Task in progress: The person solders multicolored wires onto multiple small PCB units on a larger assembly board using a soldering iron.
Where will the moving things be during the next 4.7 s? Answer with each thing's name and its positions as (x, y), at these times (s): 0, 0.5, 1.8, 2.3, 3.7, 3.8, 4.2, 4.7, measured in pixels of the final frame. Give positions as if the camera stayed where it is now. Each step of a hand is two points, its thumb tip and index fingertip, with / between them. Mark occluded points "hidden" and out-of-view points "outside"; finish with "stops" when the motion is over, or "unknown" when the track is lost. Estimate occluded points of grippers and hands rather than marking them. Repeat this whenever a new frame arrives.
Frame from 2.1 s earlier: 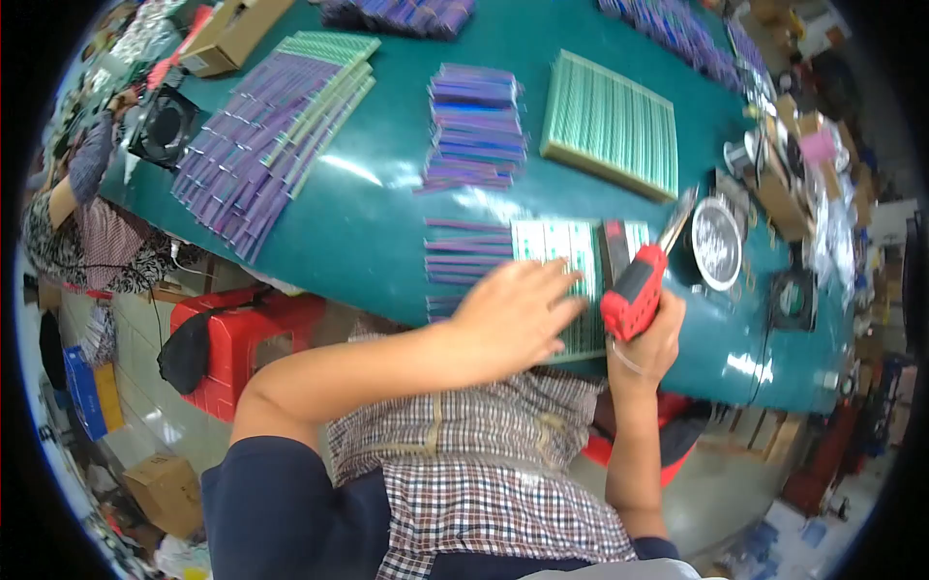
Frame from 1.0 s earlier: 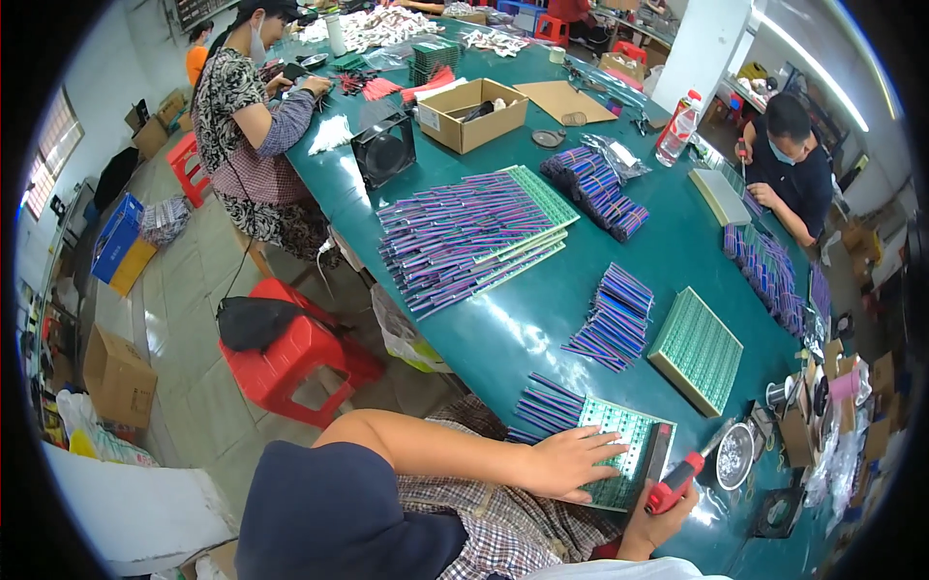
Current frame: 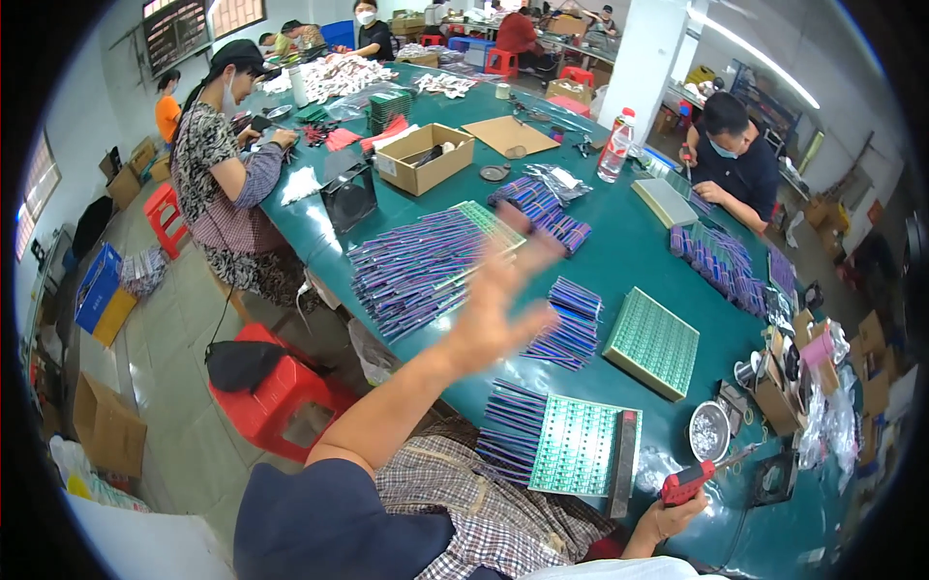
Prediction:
left hand: (551, 318)/(539, 245) (465, 254)/(432, 213) (519, 360)/(519, 353) (516, 356)/(513, 349) (532, 364)/(527, 355) (530, 368)/(525, 359) (529, 374)/(522, 363) (526, 374)/(521, 363)

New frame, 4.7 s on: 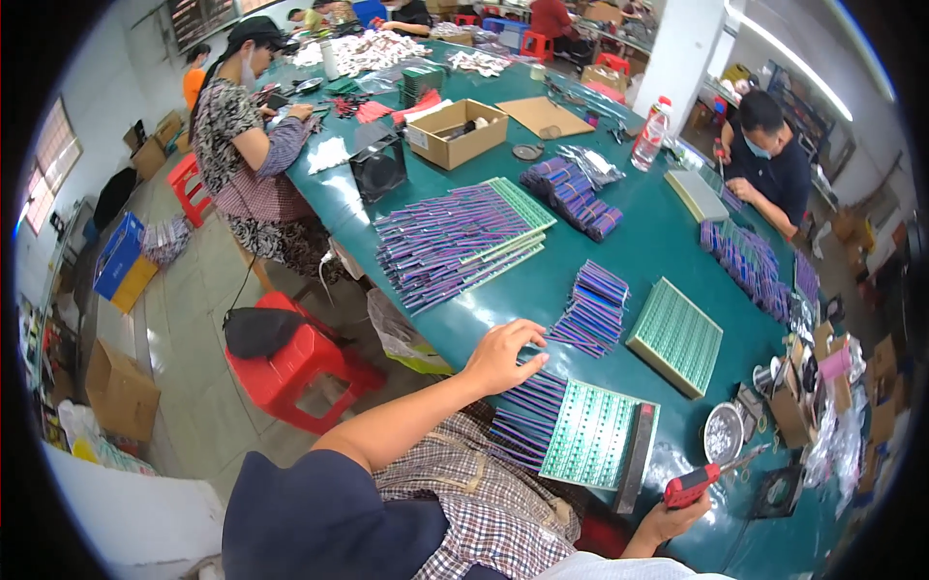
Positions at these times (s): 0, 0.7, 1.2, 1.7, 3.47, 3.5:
red soldering gun: (694, 483) (691, 475) (694, 478) (693, 490) (652, 490) (651, 489)
multicolored ribbon wire: hidden hidden hidden (585, 344) (572, 386) (571, 387)
left hand: (544, 358)/(540, 347) (539, 362)/(533, 351) (558, 312)/(564, 304) (577, 338)/(575, 331) (584, 381)/(574, 379) (584, 381)/(574, 379)
right hand: (678, 493)/(703, 489) (678, 490)/(704, 480) (678, 480)/(704, 479) (674, 488)/(701, 489) (608, 503)/(617, 496) (609, 502)/(616, 497)

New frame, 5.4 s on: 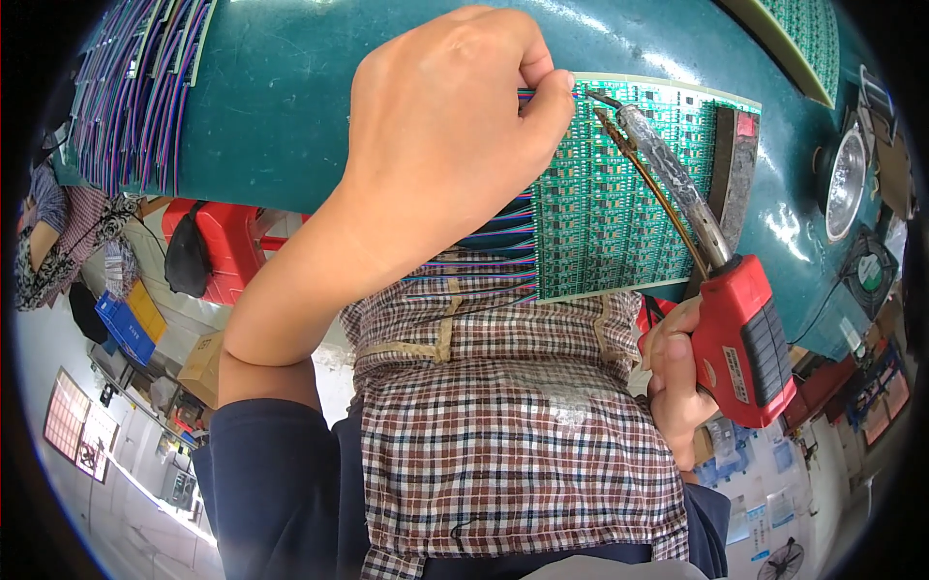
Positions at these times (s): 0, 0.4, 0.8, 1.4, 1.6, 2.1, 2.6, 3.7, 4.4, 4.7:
red soldering gun: (737, 315) (735, 311) (739, 317) (749, 321) (749, 323) (730, 309) (738, 322) (837, 363) (839, 391) (836, 367)
multicolored ribbon wire: (525, 97) (526, 96) (525, 97) (518, 96) (517, 97) (521, 100) (521, 104) (498, 99) stops
multicolored ribbon wire: hidden hidden hidden hidden hidden hidden hidden outside outside (570, 51)
left hand: (554, 74)/(518, 75) (551, 77)/(516, 77) (567, 88)/(527, 84) (557, 84)/(517, 82) (555, 85)/(515, 84) (554, 88)/(519, 84) (549, 89)/(514, 89) (523, 8)/outside outside (554, 52)/(533, 33)
right hand: (663, 336)/(671, 323) (664, 330)/(675, 322) (666, 335)/(671, 332) (668, 338)/(677, 332) (677, 341)/(683, 328) (659, 333)/(667, 321) (666, 337)/(676, 328) (814, 337)/(819, 325) (822, 356)/(830, 343) (814, 338)/(820, 324)

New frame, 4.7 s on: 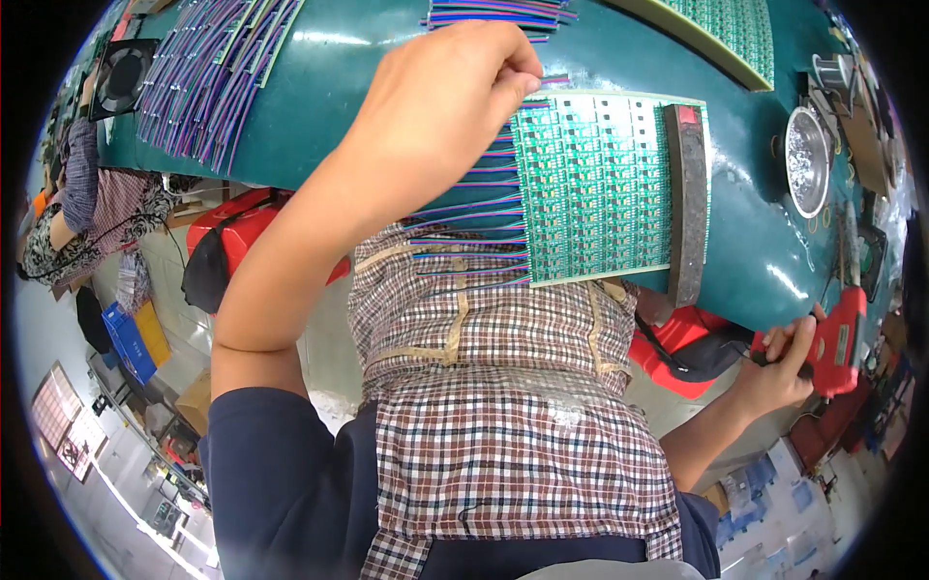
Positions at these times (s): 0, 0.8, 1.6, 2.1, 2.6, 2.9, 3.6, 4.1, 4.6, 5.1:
red soldering gun: (838, 338) (708, 296) (710, 299) (716, 300) (705, 301) (714, 306) (723, 313) (746, 318) (816, 290) (802, 262)
multicolored ribbon wire: (543, 81) (514, 131) (519, 130) (520, 129) (517, 130) (517, 130) (515, 130) hidden hidden hidden
left hand: (531, 83)/(517, 71) (533, 117)/(508, 120) (534, 120)/(507, 123) (532, 121)/(506, 119) (533, 122)/(505, 120) (535, 121)/(506, 119) (536, 132)/(507, 126) (537, 142)/(512, 141) (546, 121)/(522, 117) (474, 111)/(454, 106)
right hand: (808, 316)/(813, 305) (644, 328)/(655, 304) (648, 324)/(653, 318) (647, 326)/(654, 319) (643, 328)/(650, 329) (649, 331)/(655, 330) (654, 336)/(660, 331) (694, 329)/(698, 306) (799, 301)/(791, 281) (787, 264)/(780, 248)

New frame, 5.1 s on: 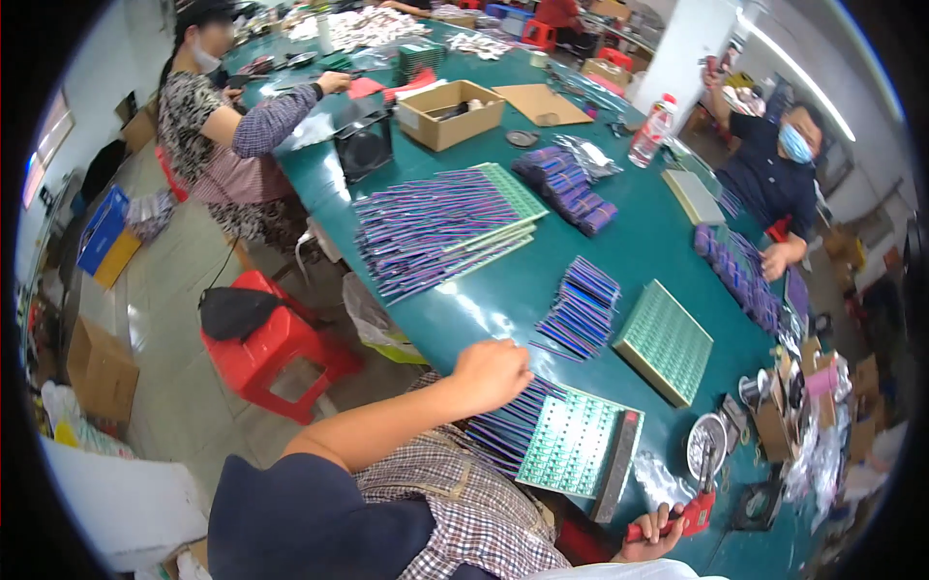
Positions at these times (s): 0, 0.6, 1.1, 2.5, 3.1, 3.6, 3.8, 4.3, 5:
left hand: (532, 378)/(523, 370) (542, 328)/(538, 266) (525, 339)/(524, 300) (530, 297)/(540, 267) (556, 299)/(562, 256) (564, 484)/(557, 460) (558, 498)/(548, 469) (467, 468)/(342, 330) (601, 329)/(612, 280)

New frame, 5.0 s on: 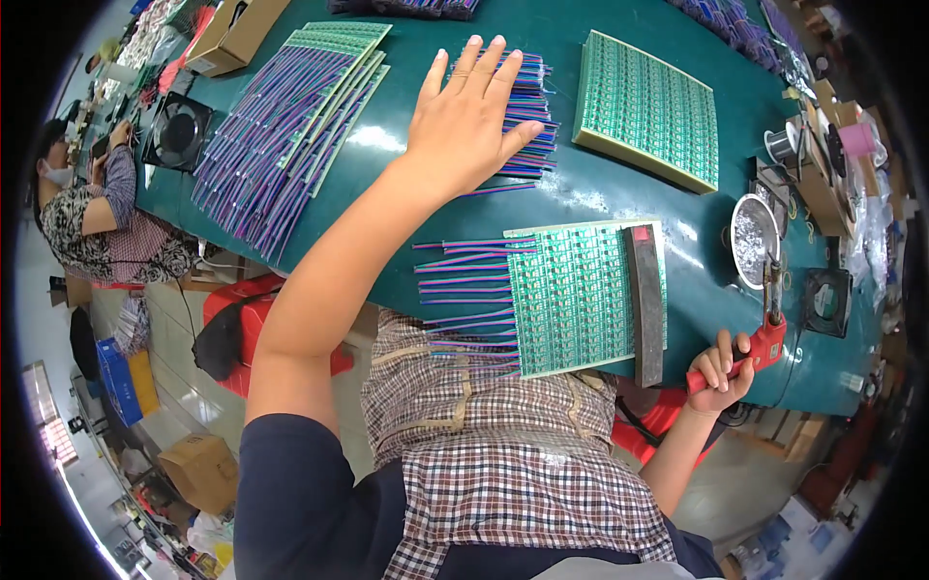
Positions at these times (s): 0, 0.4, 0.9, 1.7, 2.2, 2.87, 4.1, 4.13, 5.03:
red soldering gun: (765, 341) (766, 339) (763, 343) (766, 340) (789, 392) (727, 367) (716, 393) (717, 392) (713, 376)
multicolored ribbon wire: hidden hidden hidden (513, 28) (582, 234) (556, 354) (491, 271) (490, 267) (502, 257)
left hand: (538, 126)/(517, 55) (553, 157)/(524, 77) (549, 95)/(546, 89) (547, 17)/(547, 26) (577, 237)/(581, 221) (604, 358)/(586, 352) (528, 276)/(512, 272) (523, 264)/(505, 261) (522, 257)/(505, 256)
right hand: (751, 360)/(743, 348) (751, 363)/(743, 353) (749, 356)/(739, 349) (751, 352)/(743, 342) (746, 407)/(753, 371) (616, 372)/(680, 330) (631, 397)/(674, 361) (635, 400)/(676, 362) (656, 403)/(683, 360)

